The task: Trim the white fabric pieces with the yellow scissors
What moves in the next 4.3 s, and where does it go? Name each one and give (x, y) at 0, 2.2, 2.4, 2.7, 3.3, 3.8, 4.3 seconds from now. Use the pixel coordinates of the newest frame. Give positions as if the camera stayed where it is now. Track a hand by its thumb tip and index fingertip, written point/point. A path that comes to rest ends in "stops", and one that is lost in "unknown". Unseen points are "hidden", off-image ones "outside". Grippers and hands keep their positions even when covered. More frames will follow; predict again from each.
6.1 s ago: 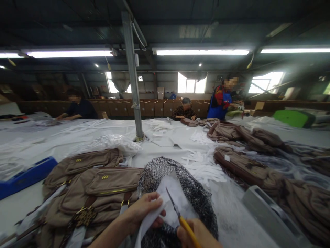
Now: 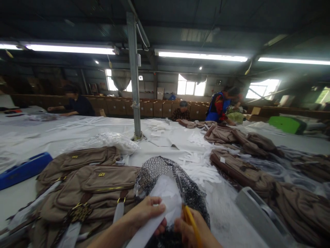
yellow-handled scissors: (186, 209) hidden hidden hidden (178, 228) (190, 214) (194, 210)
white fabric strip: (151, 224) (151, 223) (151, 224) (150, 227) (149, 232) (155, 243) (165, 230)
left hand: (168, 204)/(165, 208) (168, 211)/(166, 220) unknown

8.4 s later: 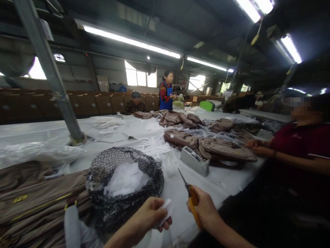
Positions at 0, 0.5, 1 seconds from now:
yellow-handled scissors: (191, 195) (198, 222) (226, 225)
white fabric strip: (166, 211) (185, 235) (202, 217)
left hand: (170, 214)/(171, 217) (187, 247)/(188, 212) (202, 222)/(202, 215)
right hand: (192, 208)/(191, 203) outside/(192, 227) (208, 223)/(217, 222)

